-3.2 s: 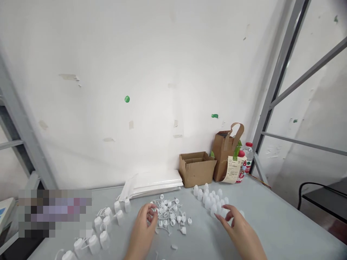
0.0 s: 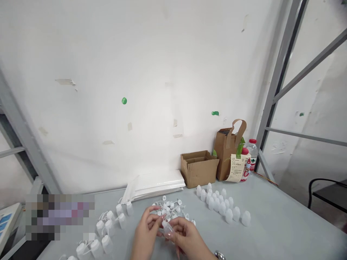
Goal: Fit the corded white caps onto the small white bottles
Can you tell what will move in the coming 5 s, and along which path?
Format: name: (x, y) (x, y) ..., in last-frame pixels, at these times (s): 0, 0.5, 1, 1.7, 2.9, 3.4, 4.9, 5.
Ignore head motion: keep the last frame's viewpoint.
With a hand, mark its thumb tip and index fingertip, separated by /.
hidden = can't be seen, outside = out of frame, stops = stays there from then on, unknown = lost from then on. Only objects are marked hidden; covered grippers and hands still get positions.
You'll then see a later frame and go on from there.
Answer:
small white bottle: (168, 228) (172, 223) stops
white cap cord: (160, 218) (166, 214) (166, 212) (167, 214) (169, 214) (169, 215) (168, 212) (168, 212)
left hand: (164, 214)/(162, 211) (167, 216)/(169, 214) (167, 215)/(166, 210) (166, 215)/(169, 213) (166, 216)/(173, 213) (167, 216)/(174, 216) stops
right hand: (165, 233)/(168, 229) (168, 225)/(170, 226) (170, 231)/(167, 221) (171, 232)/(169, 231) (166, 230)/(167, 229) (165, 234)/(169, 239) (169, 228)/(169, 242) (169, 228)/(170, 243)

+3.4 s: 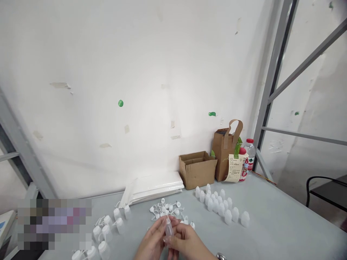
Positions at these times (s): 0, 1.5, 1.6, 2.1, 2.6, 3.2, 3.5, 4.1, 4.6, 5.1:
small white bottle: (169, 230) (168, 228) (168, 228) (167, 233) (170, 229) (171, 229) (170, 231) (170, 228) (179, 210) (177, 214)
white cap cord: (168, 218) (166, 215) (167, 215) (166, 219) (166, 217) (165, 220) (163, 222) (164, 219) (176, 195) (173, 197)
left hand: (165, 219)/(173, 218) (167, 221)/(176, 218) (166, 221)/(175, 218) (168, 223)/(171, 221) (168, 223)/(171, 217) (166, 220)/(171, 216) (165, 223)/(170, 223) (163, 226)/(170, 218) (153, 215)/(151, 208) (163, 219)/(164, 221)
right hand: (163, 238)/(167, 243) (167, 231)/(168, 246) (167, 232)/(168, 247) (162, 250)/(165, 252) (163, 242)/(165, 229) (167, 236)/(168, 237) (167, 238)/(166, 241) (162, 232)/(167, 241) (176, 213)/(175, 223) (173, 218)/(175, 221)

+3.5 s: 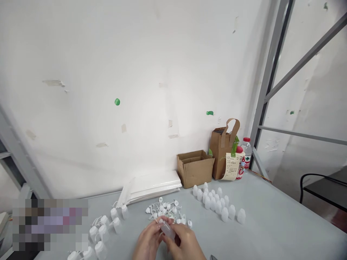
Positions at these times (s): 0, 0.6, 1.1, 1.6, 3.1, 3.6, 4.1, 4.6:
small white bottle: (168, 230) (167, 227) (176, 209) (174, 213) (165, 228) (167, 227) (168, 227) (166, 224)
white cap cord: (160, 220) (162, 218) (174, 194) (171, 196) (157, 211) (158, 209) (157, 213) (160, 212)
left hand: (163, 222)/(167, 221) (161, 225)/(167, 217) (151, 214)/(149, 207) (161, 218)/(161, 220) (158, 214)/(157, 208) (159, 216)/(160, 212) (158, 217)/(160, 213) (159, 214)/(158, 213)
right hand: (164, 236)/(163, 239) (160, 231)/(165, 240) (173, 212)/(172, 221) (170, 216)/(173, 220) (165, 228)/(169, 231) (164, 233)/(168, 229) (172, 213)/(167, 235) (172, 212)/(167, 241)

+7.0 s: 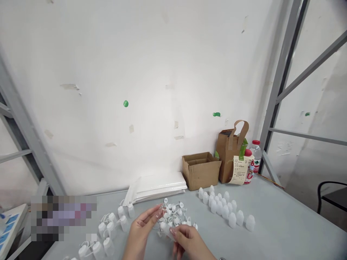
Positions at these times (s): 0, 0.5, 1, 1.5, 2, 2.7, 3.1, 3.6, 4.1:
small white bottle: (169, 230) (166, 238) (164, 247) (168, 241) (170, 231) (170, 231) (170, 229) stops
white cap cord: (161, 222) (154, 229) (157, 230) (156, 220) (159, 212) stops
white cap: (163, 226) (159, 233) (156, 243) (160, 237) (163, 224) (162, 224) (164, 223) stops
left hand: (160, 211)/(161, 205) (157, 210)/(155, 205) (159, 214)/(158, 208) (153, 213)/(155, 208) (153, 213)/(154, 208) (154, 211)/(156, 202) (155, 211)/(156, 208) (157, 213)/(159, 210) (159, 214)/(160, 210)
right hand: (171, 225)/(171, 239) (169, 237)/(169, 244) (162, 255)/(169, 250) (170, 240)/(167, 244) (173, 230)/(169, 237) (172, 230)/(169, 238) (172, 229)/(169, 235) stops

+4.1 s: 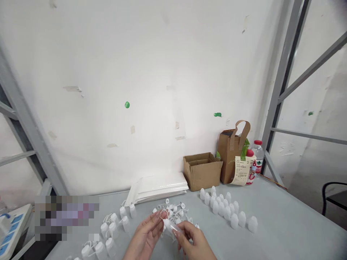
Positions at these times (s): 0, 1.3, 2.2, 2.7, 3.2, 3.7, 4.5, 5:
small white bottle: (172, 228) (173, 227) (181, 206) (140, 214) (138, 218) (145, 214) (155, 208) (135, 214)
white cap cord: (162, 212) (165, 213) (184, 197) (137, 205) (130, 208) stops
white cap: (166, 222) (168, 221) (182, 199) (141, 208) (138, 212) (145, 207) (156, 199) (134, 209)
left hand: (160, 215)/(162, 211) (163, 212)/(165, 213) (173, 233)/(177, 217) (178, 248)/(180, 225) (174, 239)/(179, 225) (162, 221)/(163, 216) (155, 214)/(154, 205) (161, 234)/(164, 223)
right hand: (173, 228)/(172, 236) (173, 230)/(175, 239) (178, 211)/(180, 216) (138, 223)/(142, 219) (147, 217)/(149, 211) (203, 193)/(200, 192) (154, 198)/(157, 203) (133, 217)/(135, 216)

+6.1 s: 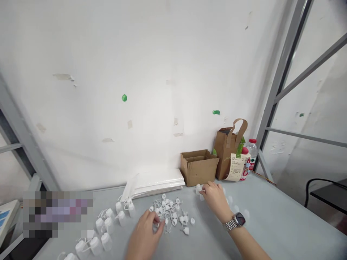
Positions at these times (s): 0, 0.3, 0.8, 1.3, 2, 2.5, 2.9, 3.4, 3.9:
small white bottle: (202, 195) (192, 201) (189, 201) (175, 210) (168, 223) (169, 223) (169, 219) (171, 219) (172, 220)
left hand: (161, 219)/(161, 226) (167, 229)/(170, 230) (162, 211)/(158, 218) (159, 206)/(152, 216) (157, 205)/(154, 213) (164, 213)/(162, 202) (164, 211)/(169, 207) (163, 214)/(170, 206) (166, 214)/(171, 206)
right hand: (203, 189)/(203, 192) (193, 194)/(194, 197) (188, 198)/(188, 200) (172, 209)/(171, 211) (167, 228)/(168, 229) (162, 228)/(167, 225) (163, 226)/(166, 222) (169, 226)/(168, 223) (170, 224)/(168, 220)

